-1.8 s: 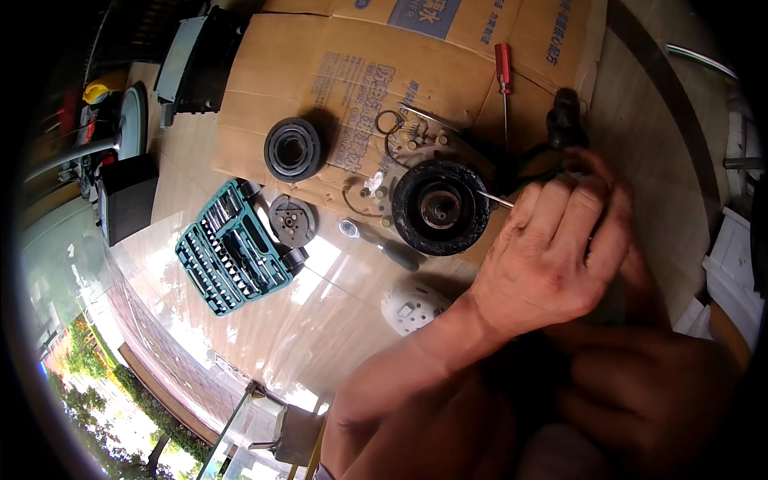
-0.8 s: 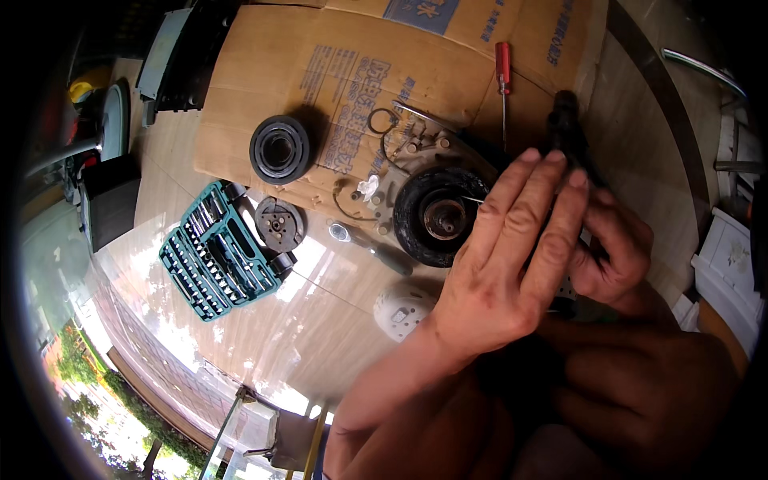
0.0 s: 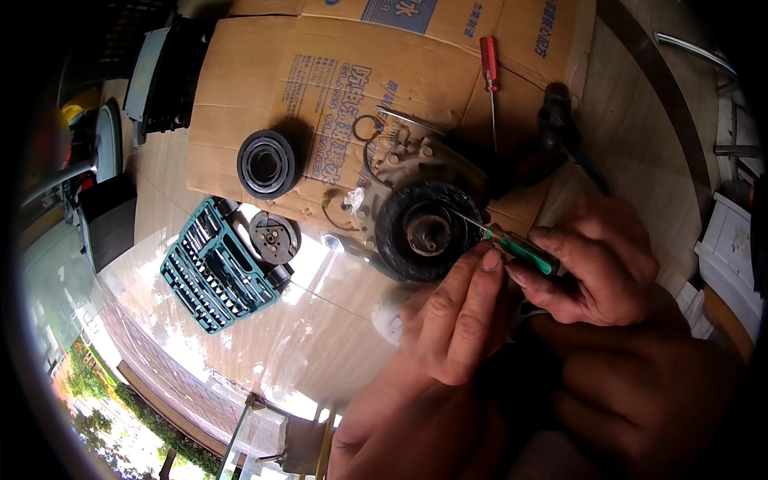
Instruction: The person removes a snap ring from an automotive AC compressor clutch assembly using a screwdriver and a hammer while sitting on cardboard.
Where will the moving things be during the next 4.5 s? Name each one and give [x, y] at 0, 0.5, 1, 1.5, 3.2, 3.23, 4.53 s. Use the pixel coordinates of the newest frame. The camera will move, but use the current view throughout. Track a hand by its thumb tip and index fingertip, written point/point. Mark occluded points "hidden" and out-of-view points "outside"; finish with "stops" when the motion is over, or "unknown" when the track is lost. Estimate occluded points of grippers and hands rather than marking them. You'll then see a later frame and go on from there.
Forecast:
green-handled screwdriver: [504, 240] [501, 237] [502, 232] [499, 235] [521, 241] stops
ball-peen hammer: [566, 138] [566, 138] [566, 138] [566, 138] [661, 328] [668, 334] [656, 331]
left hand: [487, 267]/[485, 247] [477, 271]/[471, 245] [493, 237]/[499, 199] [480, 234]/[500, 198] stops
right hand: [515, 257]/[536, 230] [500, 261]/[537, 239] [489, 284]/[517, 215] [579, 148]/[585, 126] [594, 421]/[604, 387] [594, 421]/[604, 388] [611, 424]/[608, 402]

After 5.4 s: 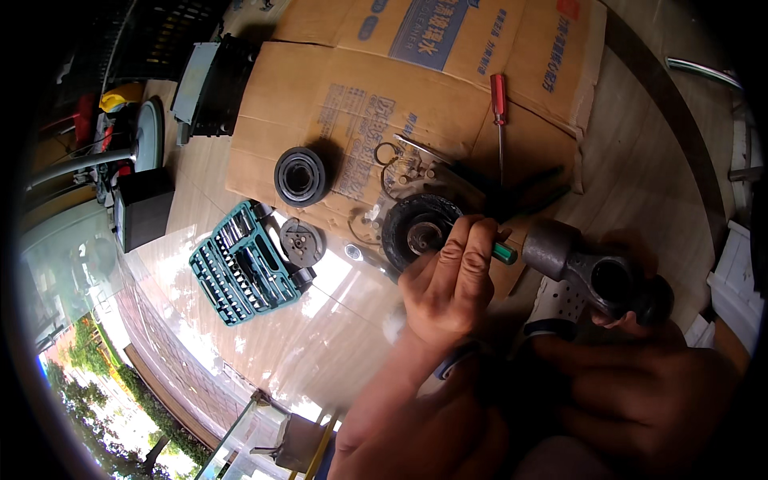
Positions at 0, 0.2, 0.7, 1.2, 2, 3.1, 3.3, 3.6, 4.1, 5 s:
green-handled screwdriver: [499, 250] [492, 256] [496, 252] [504, 253] [487, 254] [488, 258] [492, 255] [482, 254] [484, 254] [479, 249]
ball-peen hammer: [598, 274] [636, 315] [603, 304] [634, 325] [603, 289] [599, 304] [611, 334] [583, 276] [574, 292] [555, 298]
left hand: [462, 242]/[485, 217] [454, 248]/[476, 222] [462, 246]/[484, 217] [469, 246]/[487, 215] [459, 246]/[473, 220] [457, 247]/[472, 220] [460, 247]/[476, 217] [448, 249]/[463, 220] [454, 246]/[470, 218] [458, 244]/[471, 215]
right hand: [590, 437]/[580, 421] [583, 425]/[575, 411] [596, 423]/[583, 406] [593, 420]/[576, 395] [592, 417]/[578, 397] [589, 422]/[578, 400] [592, 413]/[579, 391] [595, 410]/[579, 387] [594, 396]/[576, 360] [597, 396]/[580, 373]

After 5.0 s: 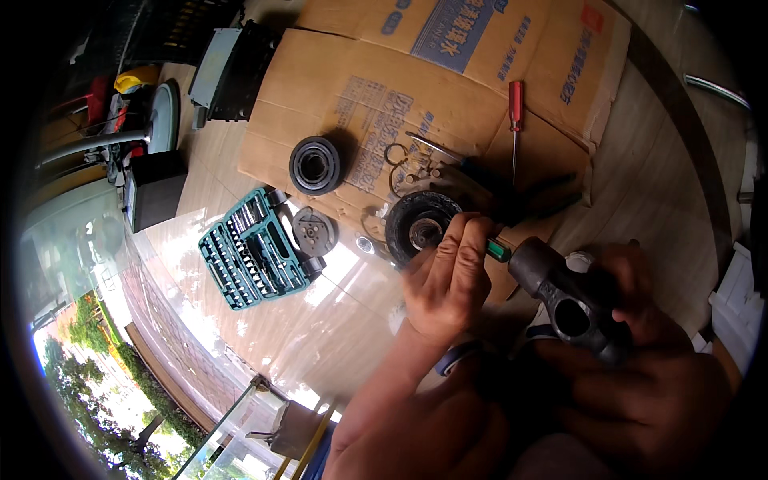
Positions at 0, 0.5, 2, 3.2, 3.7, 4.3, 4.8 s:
green-handled screwdriver: [493, 248] [503, 257] [514, 258] [461, 230] [472, 234] [476, 232] [517, 262]
ball-peen hammer: [564, 302] [591, 313] [594, 199] [528, 177] stops
left hand: [473, 242]/[489, 214] [467, 251]/[483, 220] [493, 246]/[492, 219] [501, 250]/[492, 222] [503, 248]/[503, 220] [495, 254]/[496, 227] [496, 248]/[496, 224]
right hand: [595, 401]/[581, 377] [583, 410]/[571, 394] [598, 210]/[612, 181] [495, 263]/[526, 258] [508, 263]/[532, 266] [504, 260]/[529, 258] [523, 131]/[503, 122]

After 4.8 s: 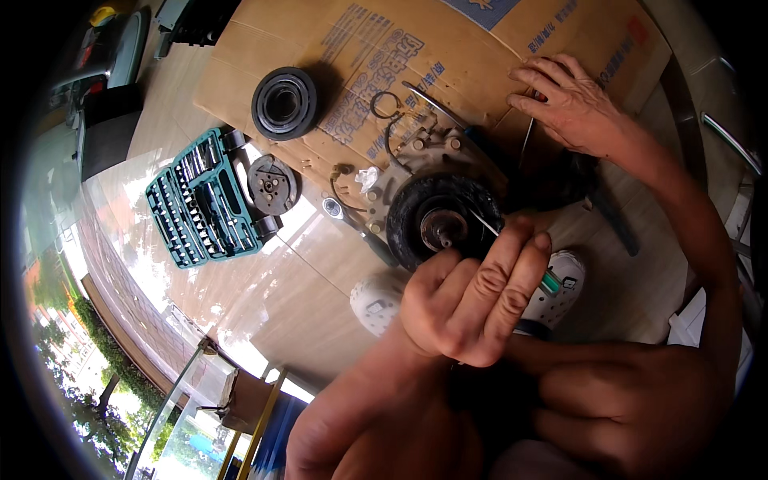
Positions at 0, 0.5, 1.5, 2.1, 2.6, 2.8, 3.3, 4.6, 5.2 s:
green-handled screwdriver: [542, 276] [543, 276] [539, 271] [544, 276] [543, 272] [544, 276] [558, 270] [549, 277] [542, 274]
red-handled screwdriver: [532, 120] [607, 94] [586, 202] [532, 83] stops
blue-handled screwdriver: [469, 130] [469, 130] [469, 130] [469, 130] [507, 83] [628, 135] [602, 258] [519, 314] [528, 302]
left hand: [516, 251]/[528, 226] [514, 246]/[536, 223] [522, 256]/[547, 227] [510, 260]/[534, 227] [512, 254]/[530, 226] [516, 253]/[537, 225] [511, 250]/[537, 220] [506, 265]/[534, 225] [502, 270]/[530, 223]
right hand: [544, 114]/[527, 98] [644, 115]/[636, 113] [611, 336]/[611, 292] [503, 158]/[495, 129] [562, 127]/[553, 101] [637, 237]/[627, 195] [501, 449]/[504, 427] [570, 363]/[595, 366] [567, 360]/[593, 375]

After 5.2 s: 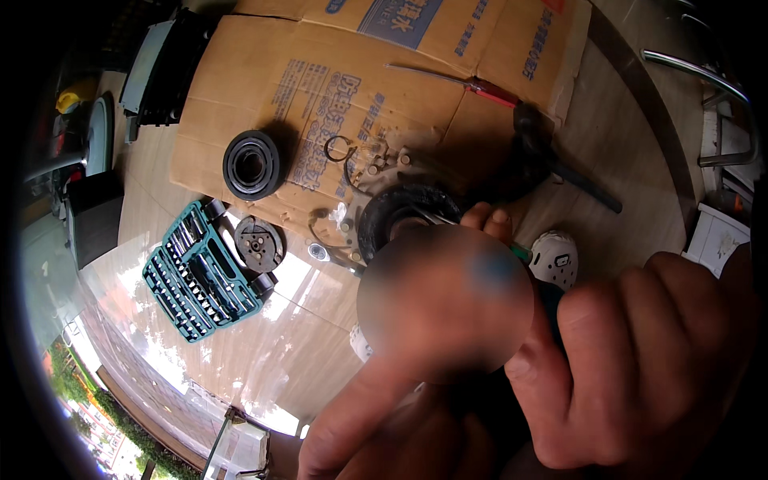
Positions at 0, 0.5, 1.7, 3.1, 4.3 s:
green-handled screwdriver: [520, 252] hidden [505, 258] [453, 221] [531, 256]
blue-handled screwdriver: [490, 271] [478, 288] [489, 214] [437, 216] [493, 232]
left hand: [480, 261]/[491, 208] [472, 251]/[484, 208] [472, 247]/[480, 216] [480, 264]/[491, 228] [493, 251]/[504, 215]
right hand: [565, 322]/[598, 328] [542, 339]/[589, 359] [539, 286]/[573, 248] [540, 257]/[556, 217] [587, 248]/[588, 226]

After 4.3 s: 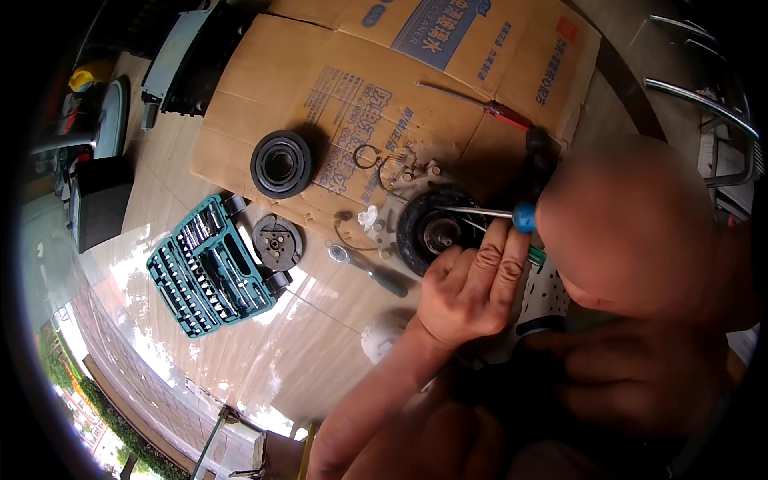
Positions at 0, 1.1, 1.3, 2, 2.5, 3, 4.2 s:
green-handled screwdriver: [533, 254] [522, 247] [523, 247] [528, 243] [529, 243] [529, 246] [476, 223]
blue-handled screwdriver: [518, 216] [507, 212] [509, 209] [518, 203] [494, 206] stops
right hand: [577, 244]/[577, 226] [564, 225]/[563, 211] [571, 223]/[563, 207] [576, 224]/[567, 199] [546, 206]/[544, 185] [551, 212]/[518, 169] [556, 220]/[557, 195]

